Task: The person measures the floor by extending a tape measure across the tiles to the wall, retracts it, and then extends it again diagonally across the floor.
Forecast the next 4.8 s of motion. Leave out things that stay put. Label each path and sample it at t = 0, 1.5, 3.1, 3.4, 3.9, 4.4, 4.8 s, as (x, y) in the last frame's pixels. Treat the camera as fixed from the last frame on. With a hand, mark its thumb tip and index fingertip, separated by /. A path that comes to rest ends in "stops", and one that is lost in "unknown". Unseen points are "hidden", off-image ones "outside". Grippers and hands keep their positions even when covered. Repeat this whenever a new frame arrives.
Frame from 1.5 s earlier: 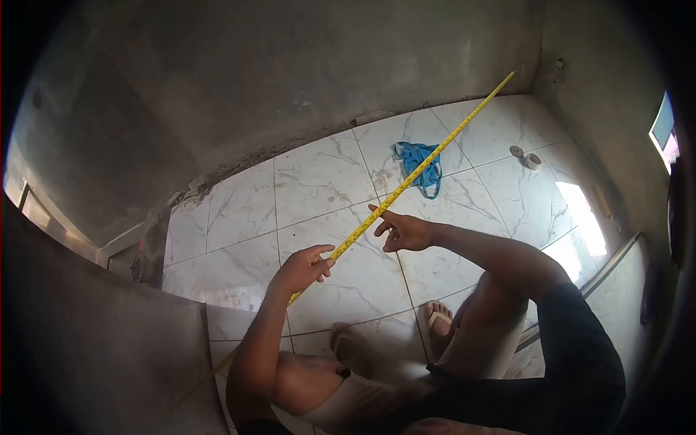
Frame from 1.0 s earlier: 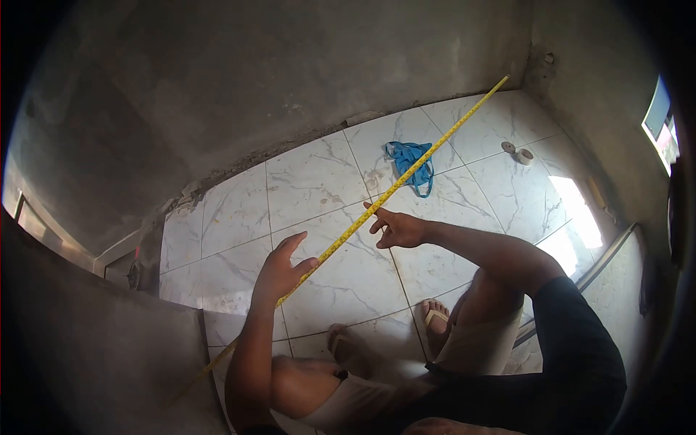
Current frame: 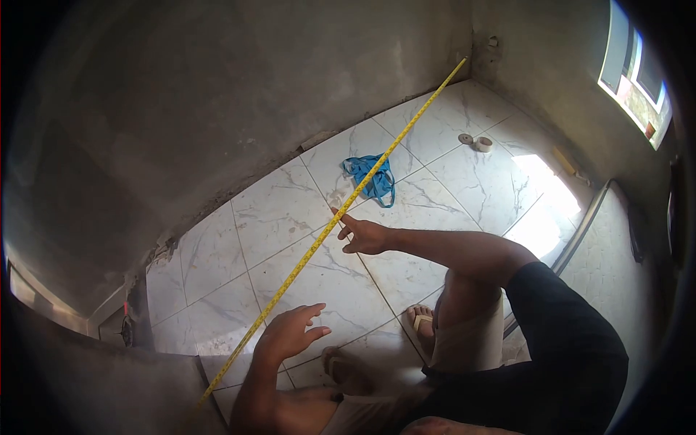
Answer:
yellow measuring tape strip: (340, 213) (341, 207) (332, 213) (332, 215) (323, 223) stops
right hand: (348, 252)/(338, 208) (337, 230)/(335, 210) (337, 233)/(333, 209) (338, 234)/(334, 211) (340, 234)/(335, 210) (348, 195)/(343, 198) (363, 179)/(356, 182)

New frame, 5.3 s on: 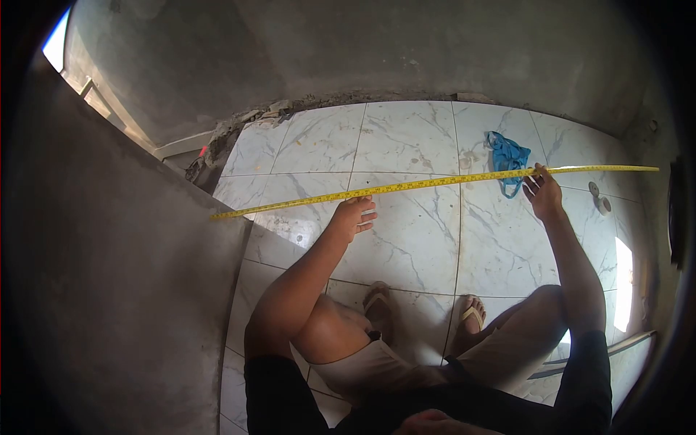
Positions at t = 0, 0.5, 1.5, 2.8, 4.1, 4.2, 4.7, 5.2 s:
yellow measuring tape strip: (468, 178) (461, 173) (457, 174) (450, 178) (442, 180) stops
left hand: (371, 197)/(371, 199) (358, 186)/(361, 184) (355, 188)/(357, 186) (348, 179)/(353, 182) (341, 180)/(344, 182) (340, 180)/(344, 182) (333, 179)/(336, 182) (333, 180)/(335, 182)
right hand: (542, 166)/(535, 164) (548, 169)/(541, 166) (554, 173)/(548, 170) (554, 175)/(549, 172) (559, 180)/(555, 177) (560, 181)/(556, 177) stops

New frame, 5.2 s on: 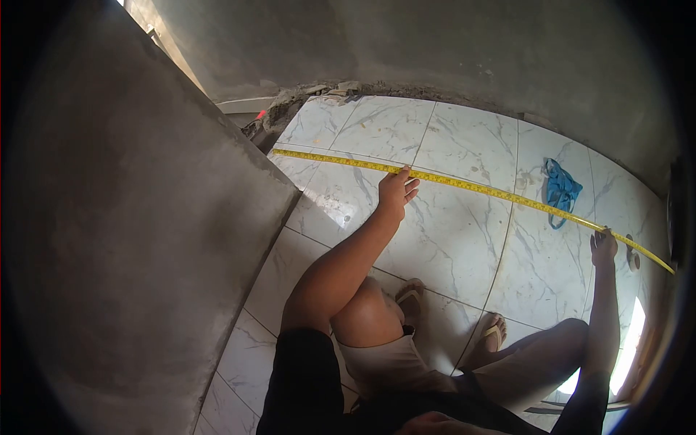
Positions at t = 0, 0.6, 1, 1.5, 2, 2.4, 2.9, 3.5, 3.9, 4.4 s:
yellow measuring tape strip: (503, 195) (503, 193) (544, 211) (545, 208) (547, 207) (549, 204) (549, 203) (541, 202) (535, 201) (534, 200)
right hand: (608, 227)/(605, 224) (606, 226)/(605, 223) (600, 228)/(597, 228) (595, 222)/(590, 223) (598, 218)/(592, 220) stops

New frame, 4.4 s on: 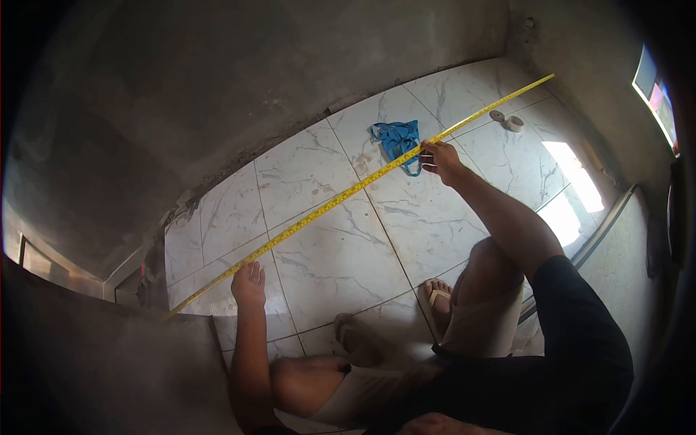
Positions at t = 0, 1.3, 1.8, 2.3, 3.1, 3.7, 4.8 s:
yellow measuring tape strip: (352, 189) (340, 206) (349, 207) (345, 205) (340, 204) (339, 205) (342, 199)
right hand: (425, 142)/(422, 148) (448, 147)/(447, 144) (463, 147)/(461, 145) (457, 147)/(455, 148) (452, 146)/(451, 145) (452, 147)/(450, 144) (439, 144)/(439, 142)

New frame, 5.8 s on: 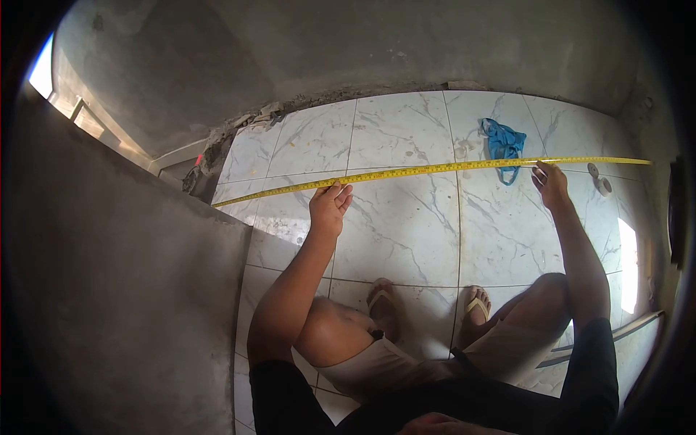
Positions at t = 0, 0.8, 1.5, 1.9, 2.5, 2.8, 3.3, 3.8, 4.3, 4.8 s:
yellow measuring tape strip: (448, 167) (443, 167) (439, 169) (453, 179) (457, 183) (455, 183) (453, 185) (453, 181) (454, 180) (450, 170)
left hand: (337, 183)/(337, 181) (336, 180)/(337, 180) (332, 181)/(335, 180) (317, 183)/(319, 182) (283, 191)/(284, 189) (277, 193)/(279, 189) (271, 194)/(274, 191) (284, 190)/(286, 188) (301, 189)/(298, 186) (312, 186)/(308, 183)
right hand: (542, 162)/(541, 161) (541, 162)/(542, 161) (547, 165)/(546, 164) (565, 177)/(564, 174) (572, 184)/(571, 180) (572, 184)/(571, 180) (571, 183)/(569, 179) (568, 180)/(567, 177) (565, 179)/(565, 175) (550, 167)/(550, 165)

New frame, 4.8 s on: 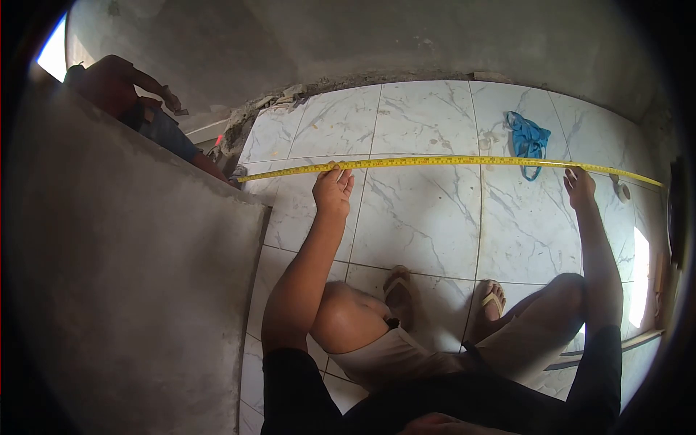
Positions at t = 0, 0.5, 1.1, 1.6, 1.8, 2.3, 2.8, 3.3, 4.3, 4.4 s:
yellow measuring tape strip: (476, 160) (475, 155) (477, 148) (481, 147) (483, 146) (490, 143) (494, 144) (498, 142) (513, 147) (513, 148)
left hand: (337, 168)/(333, 164) (358, 164)/(352, 158) (368, 161)/(363, 159) (379, 159)/(373, 156) (389, 157)/(383, 153) (393, 156)/(386, 151) (407, 156)/(397, 148) (402, 155)/(391, 149) (430, 157)/(428, 155) (432, 157)/(430, 156)
right hand: (574, 166)/(574, 164) (565, 157)/(564, 156) (555, 151)/(556, 150) (549, 149)/(552, 148) (537, 148)/(541, 148) (547, 140)/(544, 144) (534, 141)/(530, 144) (531, 146)/(530, 144) (500, 154)/(499, 151) (497, 156)/(497, 152)

